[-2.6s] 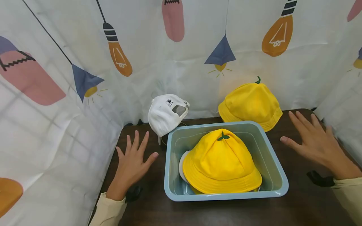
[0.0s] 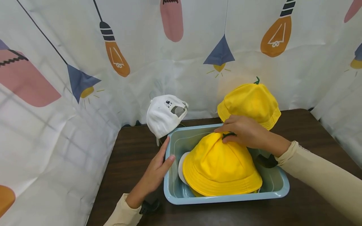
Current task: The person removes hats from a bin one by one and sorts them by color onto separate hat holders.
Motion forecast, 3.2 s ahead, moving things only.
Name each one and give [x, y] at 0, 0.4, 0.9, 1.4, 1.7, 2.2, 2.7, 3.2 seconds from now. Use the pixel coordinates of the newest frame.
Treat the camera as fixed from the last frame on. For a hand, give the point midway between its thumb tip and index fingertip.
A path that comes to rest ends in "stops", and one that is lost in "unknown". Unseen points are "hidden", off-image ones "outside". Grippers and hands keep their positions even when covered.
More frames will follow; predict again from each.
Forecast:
yellow bucket hat with green sprout: [222, 164] [222, 164] [222, 164] [222, 161] [222, 158] [223, 148] [227, 132] [237, 105]
right hand: [215, 138] [216, 136] [215, 136] [217, 133] [219, 128] [225, 112] [235, 93] [250, 65]

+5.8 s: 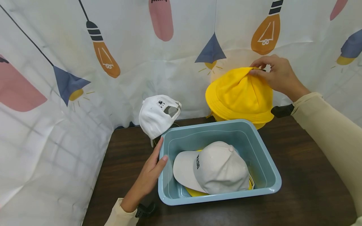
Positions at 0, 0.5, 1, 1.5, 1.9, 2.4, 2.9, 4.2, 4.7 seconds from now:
yellow bucket hat with green sprout: [241, 95] [240, 100] [241, 101] [242, 101] [242, 101] [242, 101] [242, 101] [243, 103] [239, 101]
left hand: [158, 148] [158, 148] [159, 148] [174, 115] [215, 81] [231, 77] [231, 82] [230, 88] [226, 75]
right hand: [247, 68] [242, 74] [243, 73] [261, 73] [261, 87] [257, 96] [259, 96] [260, 104] [265, 98]

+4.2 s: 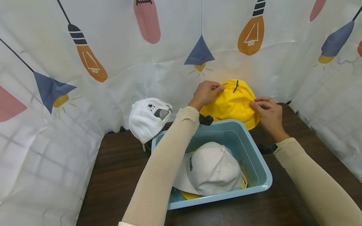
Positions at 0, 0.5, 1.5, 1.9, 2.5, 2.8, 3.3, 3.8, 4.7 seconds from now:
yellow bucket hat with green sprout: [231, 103] [218, 104] stops
off-white baseball cap with black lettering: [208, 169] [208, 169] [208, 169] [208, 169] [208, 169] [205, 169] [205, 170] [204, 166] [205, 154]
left hand: [219, 89] [214, 76] [151, 125] [147, 143] [152, 151] stops
right hand: [249, 104] [253, 97] [212, 133] [204, 147] [202, 155] [206, 158] [206, 157] [203, 148] [203, 131]

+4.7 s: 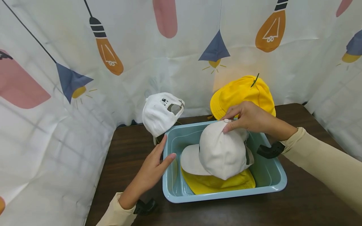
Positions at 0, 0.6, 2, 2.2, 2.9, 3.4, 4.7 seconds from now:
off-white baseball cap with black lettering: [218, 151] [218, 143] [201, 97] [196, 87] [161, 92] [154, 91] [149, 107]
right hand: [217, 128] [219, 118] [210, 66] [203, 56] [160, 63] [145, 63] [138, 87]

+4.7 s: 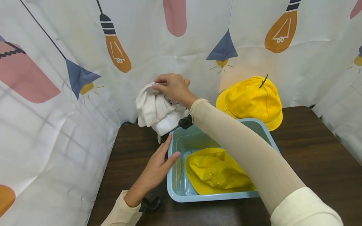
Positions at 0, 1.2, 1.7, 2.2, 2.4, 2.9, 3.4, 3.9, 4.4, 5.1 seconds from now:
left hand: [169, 144] [169, 144] [149, 128] [139, 107] [142, 107] [143, 108] [146, 112] [140, 114] [133, 112] [141, 115]
right hand: [145, 85] [158, 85] [161, 86] [170, 97] [173, 104] [173, 106] [172, 104] [170, 105] [171, 103] [173, 96]

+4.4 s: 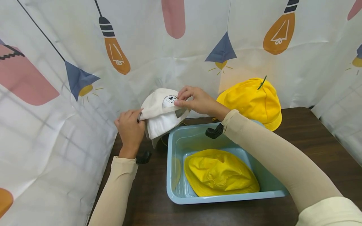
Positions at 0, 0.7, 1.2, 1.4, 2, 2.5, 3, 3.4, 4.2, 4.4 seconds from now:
off-white baseball cap with black lettering: [160, 104] [161, 105] [160, 103] [160, 102] [156, 100] [153, 94] [153, 94] [142, 93] [158, 113] [159, 116]
left hand: [132, 114] [140, 117] [141, 119] [138, 115] [141, 113] [130, 101] [130, 97] [114, 90] [152, 127] [153, 131]
right hand: [170, 105] [172, 97] [169, 91] [167, 88] [160, 85] [161, 81] [162, 78] [151, 74] [167, 92] [169, 97]

